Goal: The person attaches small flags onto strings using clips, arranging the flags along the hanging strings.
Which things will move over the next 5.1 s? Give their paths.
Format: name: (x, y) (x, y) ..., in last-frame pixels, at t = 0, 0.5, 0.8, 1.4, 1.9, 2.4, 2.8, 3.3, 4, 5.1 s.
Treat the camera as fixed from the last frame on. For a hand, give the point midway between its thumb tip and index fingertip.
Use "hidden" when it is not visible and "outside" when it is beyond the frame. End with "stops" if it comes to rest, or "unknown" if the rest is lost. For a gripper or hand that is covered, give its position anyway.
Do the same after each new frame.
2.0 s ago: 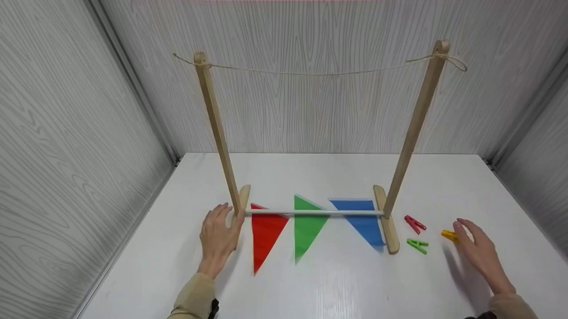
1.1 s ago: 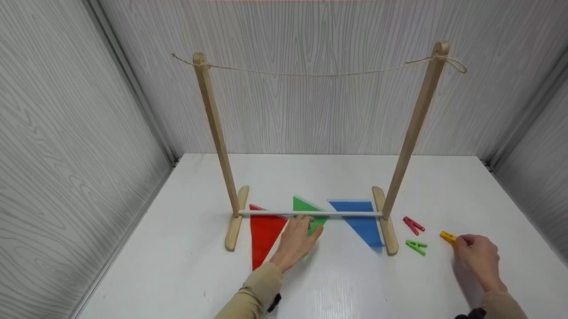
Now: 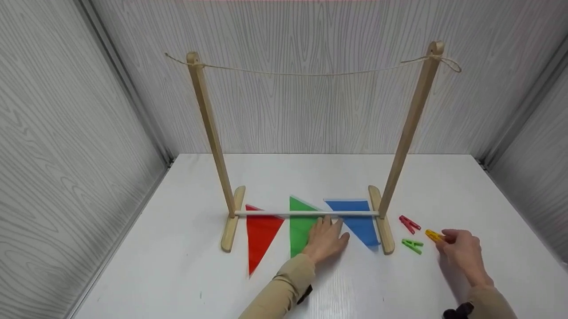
blue triangular flag: (358, 219) (358, 219) (359, 219) (359, 236) (358, 242) (359, 244) (360, 250) (364, 246) (363, 242) (355, 228)
yellow clothespin: (436, 237) (436, 236) (434, 235) (434, 222) stops
left hand: (339, 221) (343, 222) (342, 225) (338, 233) (337, 224) (337, 229) (335, 226) (336, 221) (334, 223) (325, 211)
right hand: (437, 234) (440, 236) (436, 234) (431, 222) stops

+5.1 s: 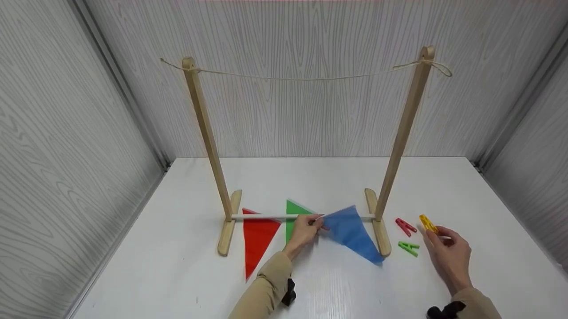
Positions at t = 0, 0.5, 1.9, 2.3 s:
blue triangular flag: (351, 230) (345, 220) (338, 184) (340, 177)
yellow clothespin: (429, 225) (426, 220) (427, 184) (427, 165)
left hand: (321, 214) (317, 207) (305, 175) (302, 165)
right hand: (428, 224) (428, 217) (432, 178) (434, 159)

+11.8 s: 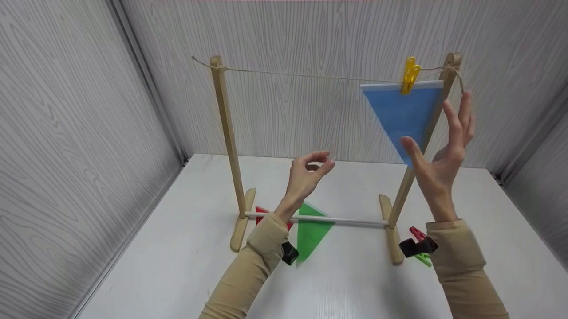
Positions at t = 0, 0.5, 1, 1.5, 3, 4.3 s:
left hand: (328, 156) (316, 191) (306, 212) (305, 223) (302, 230) (300, 228)
right hand: (418, 117) (385, 183) (376, 206) (365, 218) (389, 227) (436, 226)

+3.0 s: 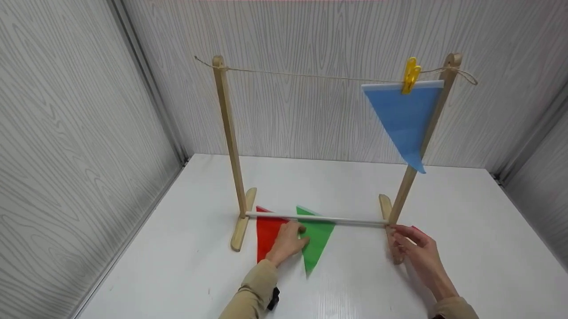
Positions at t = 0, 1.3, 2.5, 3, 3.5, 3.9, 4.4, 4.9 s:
right hand: (389, 227) (435, 226) (432, 232) stops

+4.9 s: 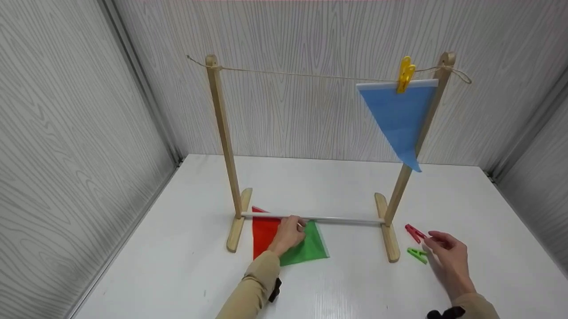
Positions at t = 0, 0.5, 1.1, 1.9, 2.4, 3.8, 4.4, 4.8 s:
left hand: (299, 224) (297, 226) (294, 220) (308, 222) (308, 225) (314, 217) (312, 213) (306, 208)

